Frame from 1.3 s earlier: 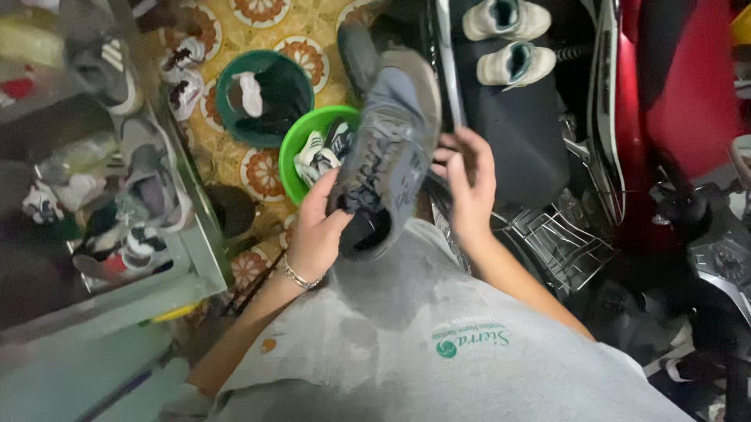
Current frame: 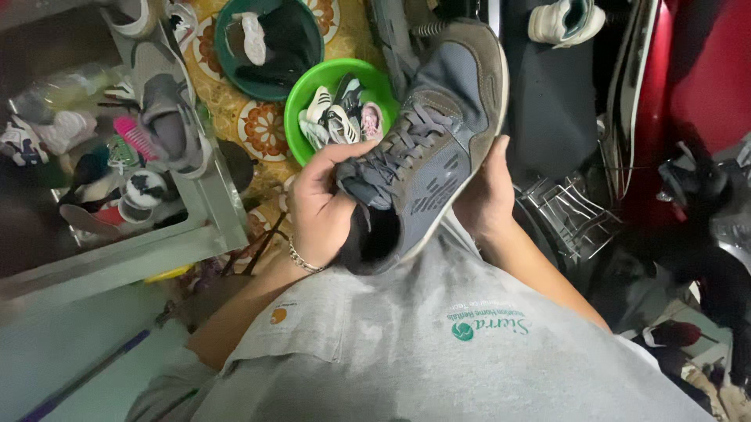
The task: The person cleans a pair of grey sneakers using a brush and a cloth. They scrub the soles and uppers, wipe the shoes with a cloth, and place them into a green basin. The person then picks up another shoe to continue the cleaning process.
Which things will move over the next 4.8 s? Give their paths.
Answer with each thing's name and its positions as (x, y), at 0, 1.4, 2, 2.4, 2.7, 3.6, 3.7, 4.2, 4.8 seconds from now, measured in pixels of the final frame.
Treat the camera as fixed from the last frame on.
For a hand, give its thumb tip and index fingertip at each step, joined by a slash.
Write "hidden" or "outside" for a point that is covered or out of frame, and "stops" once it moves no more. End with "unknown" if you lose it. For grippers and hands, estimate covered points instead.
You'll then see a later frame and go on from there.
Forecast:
blue-grey sneaker with brown suede trim: (422, 147) (558, 76) (546, 85) (542, 91) (544, 94) (540, 93) (540, 92) (510, 117) (508, 127)
left hand: (373, 169)/(371, 142) (480, 129)/(513, 137) (480, 131)/(501, 144) (474, 136)/(488, 158) (469, 137)/(478, 166) (475, 138)/(492, 168) (486, 139)/(508, 169) (582, 155)/(599, 148) (625, 2)/outside
right hand: (505, 131)/(455, 128) (596, 68)/(561, 52) (583, 78)/(546, 53) (587, 83)/(550, 60) (592, 83)/(555, 65) (578, 80)/(537, 66) (567, 82)/(530, 66) (533, 86)/(504, 78) (507, 97)/(483, 91)

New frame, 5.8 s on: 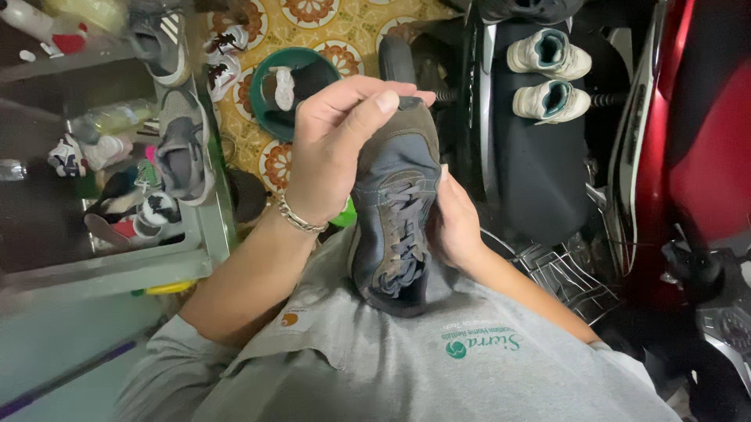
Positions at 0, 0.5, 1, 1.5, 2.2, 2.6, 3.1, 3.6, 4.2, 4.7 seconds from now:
blue-grey sneaker with brown suede trim: (397, 205) (360, 212) (311, 224) (277, 240) (296, 227) (345, 201) (383, 178) (387, 180) (416, 145) (395, 164)
left hand: (391, 97)/(415, 97) (337, 117)/(352, 108) (275, 113)/(239, 129) (231, 157)/(259, 147) (284, 112)/(250, 137) (341, 72)/(302, 105) (411, 126)/(376, 45) (410, 143)/(380, 56) (416, 167)/(366, 122) (423, 184)/(394, 213)
right hand: (444, 171)/(411, 157) (418, 179)/(389, 157) (371, 197)/(349, 170) (344, 214)/(330, 180) (355, 209)/(338, 190) (404, 189)/(381, 167) (411, 196)/(396, 176) (415, 197)/(397, 175) (441, 157)/(421, 152) (420, 169)/(409, 149)

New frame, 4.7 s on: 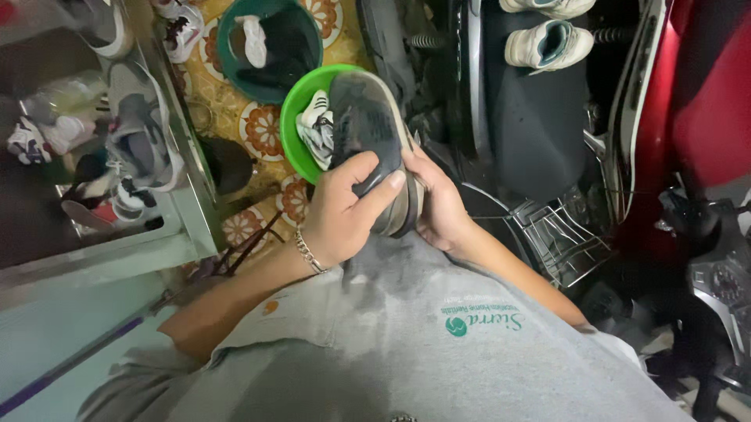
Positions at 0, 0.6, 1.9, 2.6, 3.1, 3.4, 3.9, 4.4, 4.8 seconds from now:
blue-grey sneaker with brown suede trim: (370, 143) (384, 145) (413, 216) (415, 235) (412, 237) (410, 237) (397, 171) (408, 103) (422, 110)
left hand: (400, 167)/(371, 200) (401, 177)/(361, 211) (418, 173)/(396, 201) (414, 194)/(393, 222) (408, 200)/(391, 224) (404, 203)/(389, 229) (395, 184)/(368, 216) (396, 203)/(359, 209) (422, 229)/(403, 187)
right hand: (398, 147)/(387, 120) (416, 160)/(402, 127) (392, 269)/(441, 221) (411, 300)/(438, 242) (412, 305)/(433, 249) (415, 307)/(433, 254) (402, 268)/(452, 221) (442, 202)/(419, 147) (439, 201)/(425, 138)

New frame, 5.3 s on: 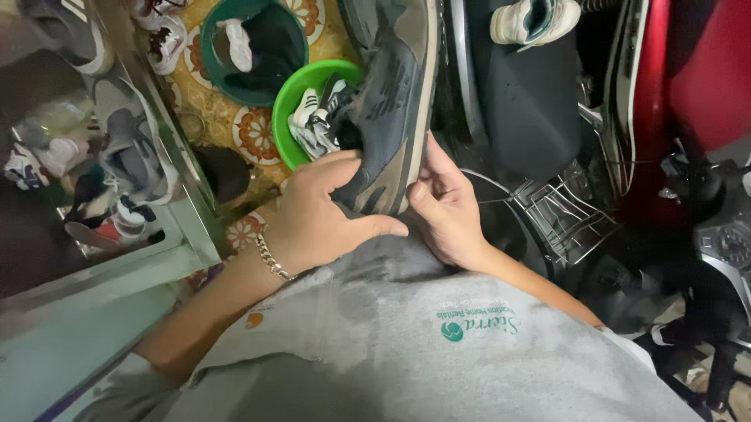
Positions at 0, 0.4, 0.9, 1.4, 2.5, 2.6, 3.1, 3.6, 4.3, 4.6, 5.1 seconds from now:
blue-grey sneaker with brown suede trim: (393, 103) (401, 100) (449, 85) (430, 156) (565, 86) (560, 85) (551, 87) (543, 89) stops
grey mesh sneaker with white stripes: (68, 33) (68, 33) (68, 33) (68, 33) (68, 33) (68, 33) (68, 33) (68, 33) (68, 33) outside (177, 49)
left hand: (408, 229)/(389, 178) (405, 223)/(392, 175) (414, 201)/(394, 215) (398, 173)/(393, 120) (420, 159)/(436, 118) (421, 155)/(435, 115) (396, 153)/(397, 120) (265, 197)/(231, 191) (119, 57)/(86, 37) (117, 27)/(110, 30) (168, 131)/(176, 117)
right hand: (417, 188)/(403, 125) (416, 189)/(416, 126) (442, 162)/(442, 106) (431, 204)/(428, 152) (536, 97)/(545, 100) (533, 95)/(542, 105) (573, 62)/(621, 50) outside (382, 192)/(377, 172) (419, 222)/(416, 207) (358, 134)/(352, 118)

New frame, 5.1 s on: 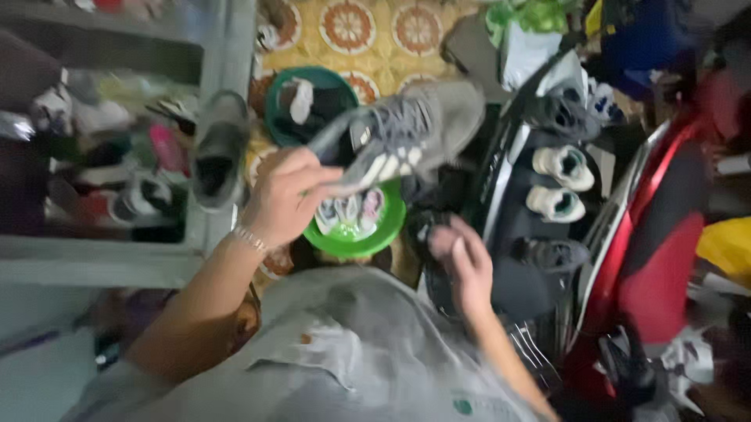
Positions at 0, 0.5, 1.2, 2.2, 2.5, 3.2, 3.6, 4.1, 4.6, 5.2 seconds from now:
grey mesh sneaker with white stripes: (393, 135) (435, 222) (439, 272) (324, 346) (291, 339) (326, 359) (357, 344) (357, 332) (345, 332) (324, 337)
left hand: (331, 179)/(342, 171) (412, 261)/(386, 239) (461, 329)/(458, 305) (342, 369)/(348, 332) (324, 362)/(320, 313) (338, 377)/(344, 374) (341, 351)/(342, 354) (302, 342)/(322, 380) (268, 355)/(305, 370) (253, 355)/(296, 374)
right hand: (456, 240)/(448, 224) (473, 215)/(469, 204) (474, 234)/(476, 212) (339, 377)/(337, 379) (384, 386)/(376, 405) (342, 367)/(337, 365) outside/(414, 405) (385, 417)/(408, 415) outside outside

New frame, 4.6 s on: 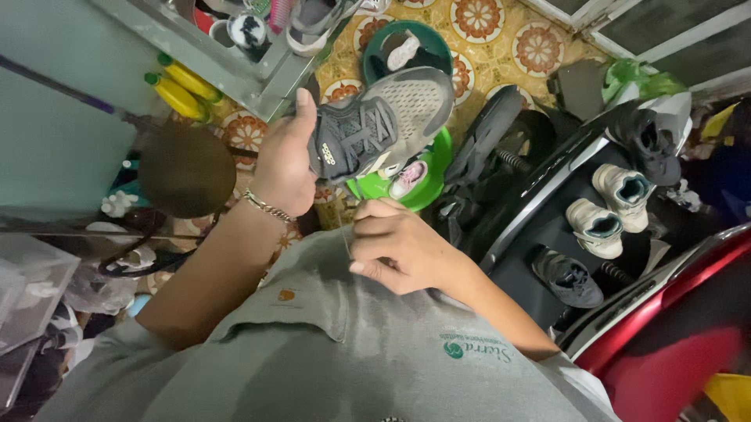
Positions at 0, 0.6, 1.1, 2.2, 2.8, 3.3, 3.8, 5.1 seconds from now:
grey mesh sneaker with white stripes: (366, 127) (348, 114) (309, 78) (347, 125) (376, 179) (394, 218) (406, 239) (350, 159)
left hand: (296, 97)/(312, 149) (287, 80)/(304, 143) (222, 46)/(247, 86) (346, 172)/(356, 159) (361, 218)/(373, 189) (363, 226)/(382, 217) (365, 219)/(363, 203) (328, 199)/(337, 192)
right hand: (346, 269)/(369, 266) (344, 239)/(361, 249) (341, 272)/(353, 262) (354, 177)/(360, 177) (378, 165)/(368, 173) (407, 168)/(426, 142) (477, 106)/(471, 142) (345, 185)/(349, 190)

